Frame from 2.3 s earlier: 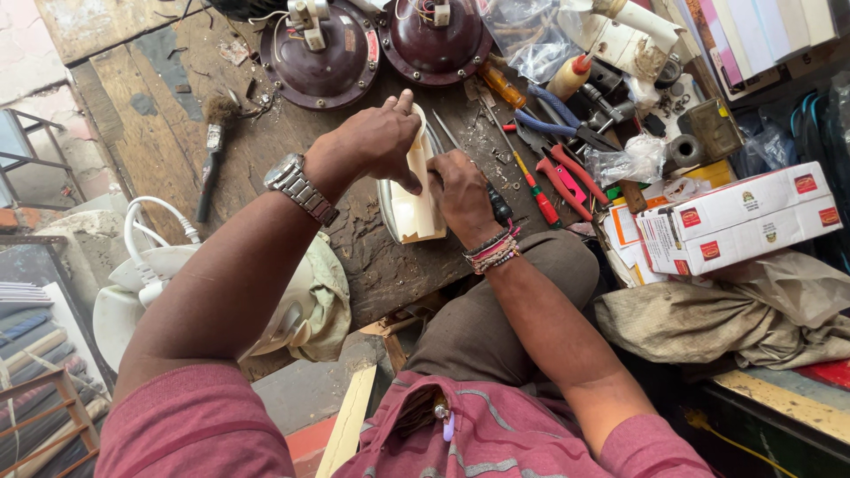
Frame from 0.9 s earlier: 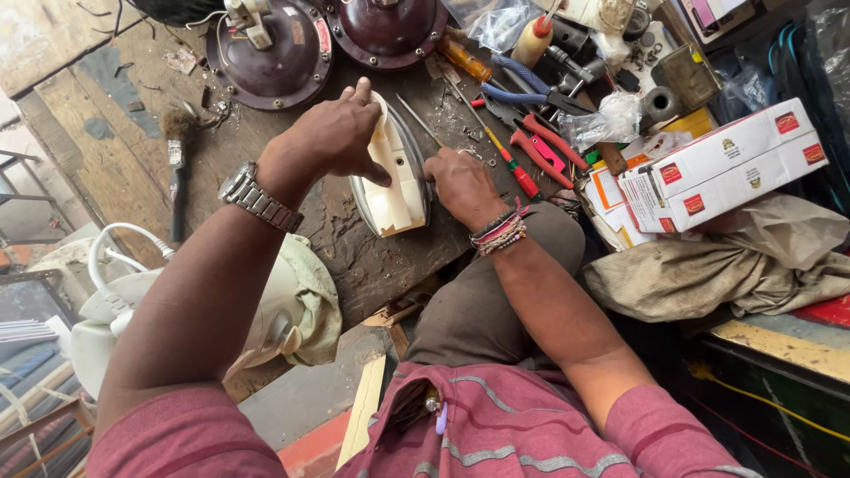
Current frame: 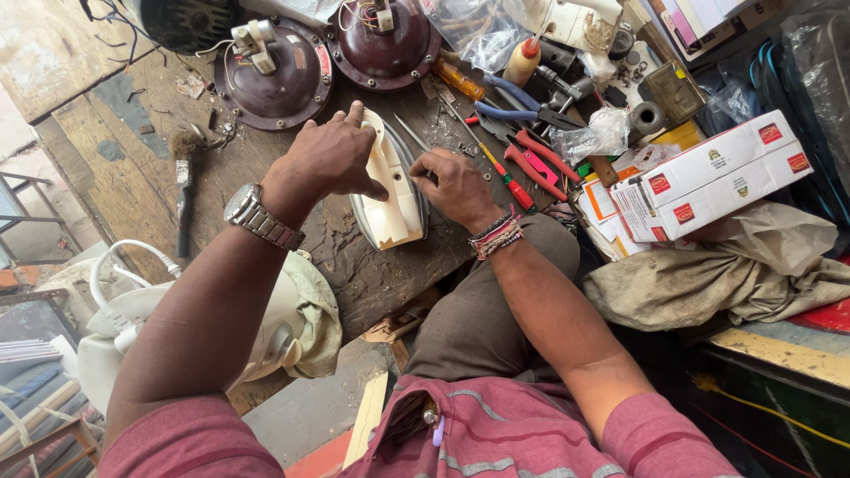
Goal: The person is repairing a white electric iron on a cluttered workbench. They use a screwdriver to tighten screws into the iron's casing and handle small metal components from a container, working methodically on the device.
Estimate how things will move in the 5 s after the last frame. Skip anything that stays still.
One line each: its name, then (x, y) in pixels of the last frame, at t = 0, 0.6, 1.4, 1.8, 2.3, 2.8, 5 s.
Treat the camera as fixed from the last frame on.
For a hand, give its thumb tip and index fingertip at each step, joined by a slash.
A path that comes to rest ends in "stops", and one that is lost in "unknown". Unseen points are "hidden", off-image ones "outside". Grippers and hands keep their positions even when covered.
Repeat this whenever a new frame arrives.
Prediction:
round metal tin of screws and washers: hidden hidden hidden hidden hidden outside (458, 13)
clear plastic bag: (478, 29) (478, 29) (478, 29) (478, 29) (468, 20) outside (698, 104)
left hand: (384, 204)/(363, 143) (381, 206)/(357, 155) (382, 206)/(358, 157) (383, 205)/(357, 157) (381, 206)/(355, 162) (383, 208)/(361, 156) (385, 209)/(365, 164)
right hand: (415, 177)/(416, 172) (411, 183)/(409, 177) (410, 186)/(409, 179) (409, 186)/(409, 180) outside outside (450, 34)/outside

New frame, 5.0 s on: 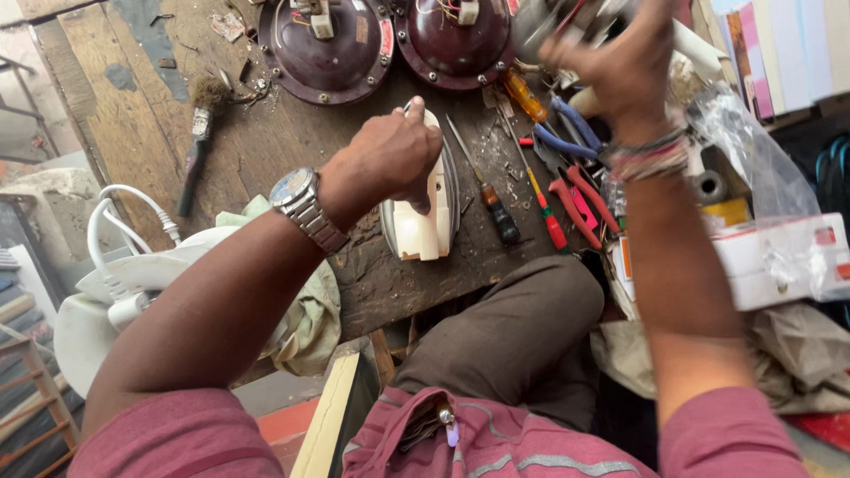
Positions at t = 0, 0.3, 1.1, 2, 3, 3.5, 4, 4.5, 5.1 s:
round metal tin of screws and washers: (560, 27) (496, 115) (497, 108) stops
small connector with red and white wires: hidden (496, 118) (479, 118) (498, 113) hidden hidden hidden hidden hidden
left hand: (426, 214)/(414, 161) (422, 216)/(422, 155) (424, 217)/(417, 156) (428, 215)/(409, 165) (432, 211)/(414, 151) (429, 207)/(419, 138) (435, 203)/(408, 153) (436, 212)/(406, 167) (434, 212)/(408, 170)
right hand: (549, 50)/outside (474, 148)/(528, 82) (506, 141)/(473, 93) (518, 115)/(487, 87) unknown

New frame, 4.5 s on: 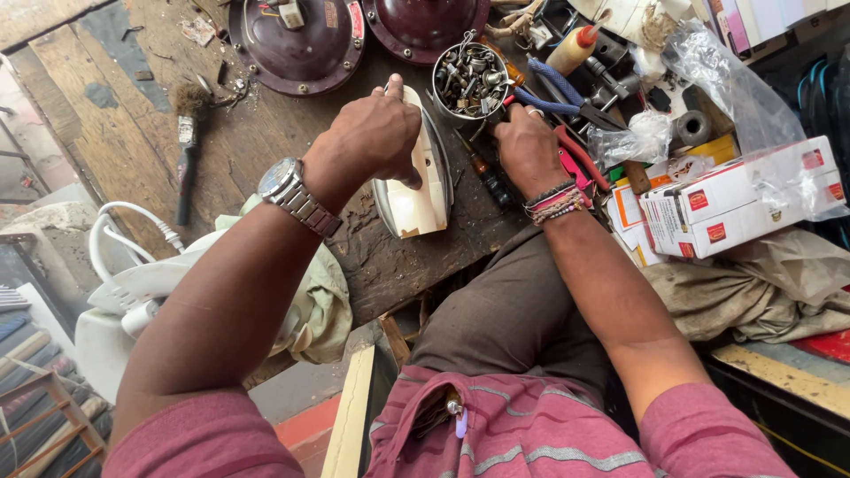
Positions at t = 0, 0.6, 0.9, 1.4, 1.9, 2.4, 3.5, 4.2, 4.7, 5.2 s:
left hand: (419, 189)/(384, 148) (417, 190)/(386, 151) (418, 189)/(391, 142) (421, 186)/(392, 128) (420, 188)/(394, 131) (419, 192)/(392, 133) (413, 190)/(382, 152) (415, 193)/(390, 148) stops
right hand: (502, 131)/(505, 134) (518, 103)/(520, 97) (512, 131)/(509, 125) (540, 121)/(542, 112) (523, 126)/(529, 117) (504, 152)/(513, 146) (498, 85)/(497, 72) (486, 81)/(480, 81) (483, 67)/(477, 61) (485, 53)/(476, 38)

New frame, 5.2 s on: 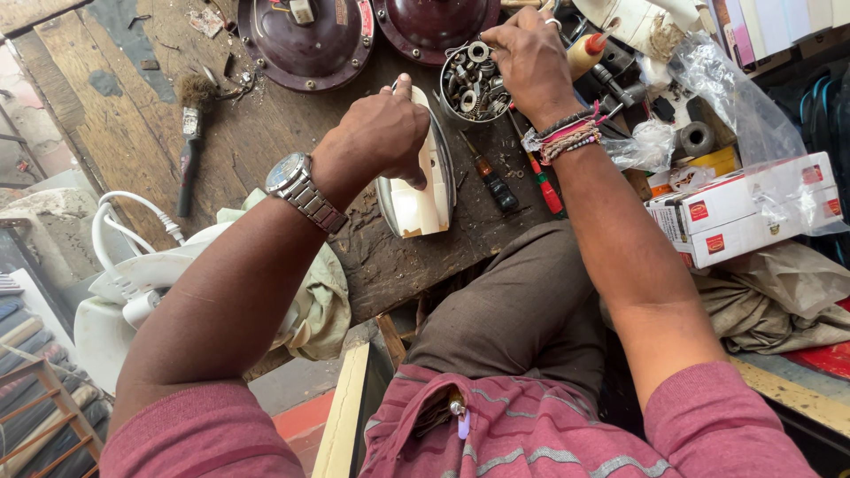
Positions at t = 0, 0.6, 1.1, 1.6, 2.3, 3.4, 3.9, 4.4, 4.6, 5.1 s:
right hand: (495, 53)/(487, 37) (503, 64)/(503, 54) (489, 62)/(489, 58) (489, 53)/(489, 48) (496, 58)/(491, 52) (465, 60)/(469, 55) (473, 49)/(474, 45) (512, 60)/(491, 66) (515, 81)/(502, 85) (499, 45)/(499, 38)

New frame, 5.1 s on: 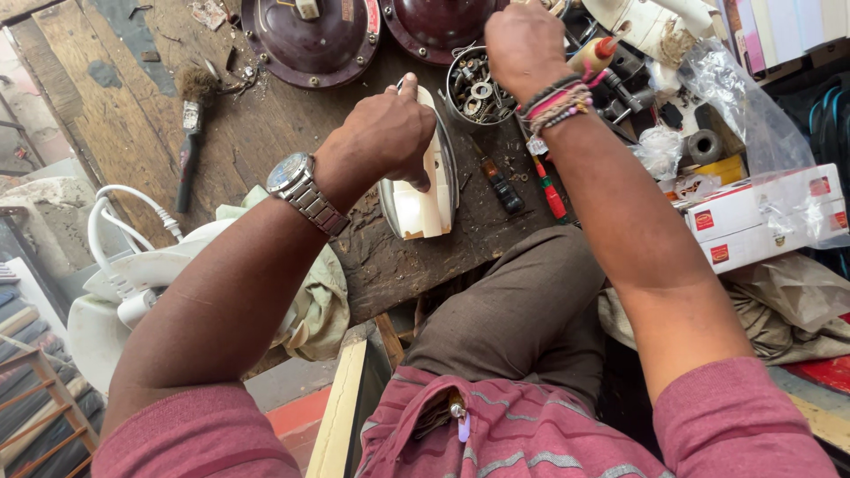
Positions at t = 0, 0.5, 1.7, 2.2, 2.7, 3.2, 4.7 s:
right hand: (506, 46)/(507, 40) (513, 76)/(502, 73) (496, 72)/(501, 56) (495, 80)/(495, 60) (494, 70)/(491, 67) (496, 62)/(498, 58) (443, 170)/(444, 163)

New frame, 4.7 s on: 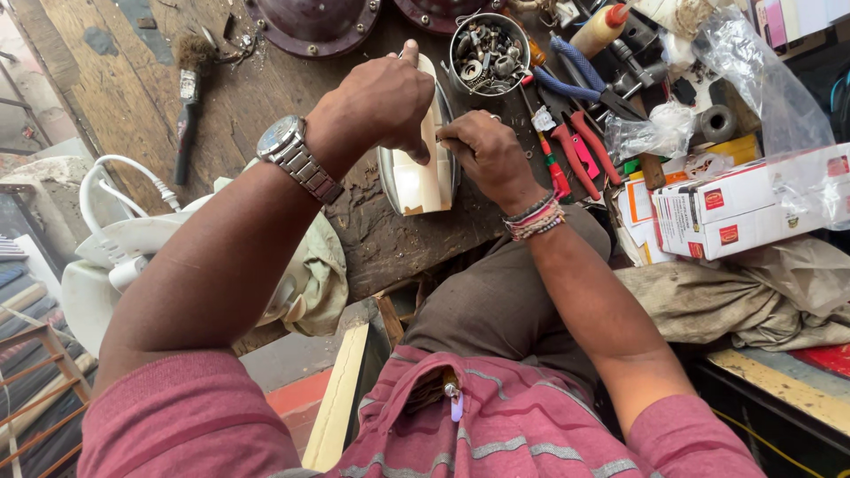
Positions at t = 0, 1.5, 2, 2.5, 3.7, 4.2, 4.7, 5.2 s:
small metal screw: (437, 138) hidden hidden (478, 87) hidden (482, 111) (442, 135) (439, 140)
left hand: (420, 169)/(402, 109) (425, 159)/(395, 105) (428, 161)/(397, 111) (480, 78)/(482, 60) (468, 97)/(477, 91) (478, 109)/(488, 76) (426, 111)/(419, 75) (422, 128)/(402, 95)
right hand: (443, 144)/(444, 135) (486, 165)/(490, 159) (488, 165)/(495, 158) (484, 102)/(484, 90) (482, 145)/(484, 128) (483, 122)/(487, 108) (446, 143)/(451, 137) (443, 148)/(445, 141)

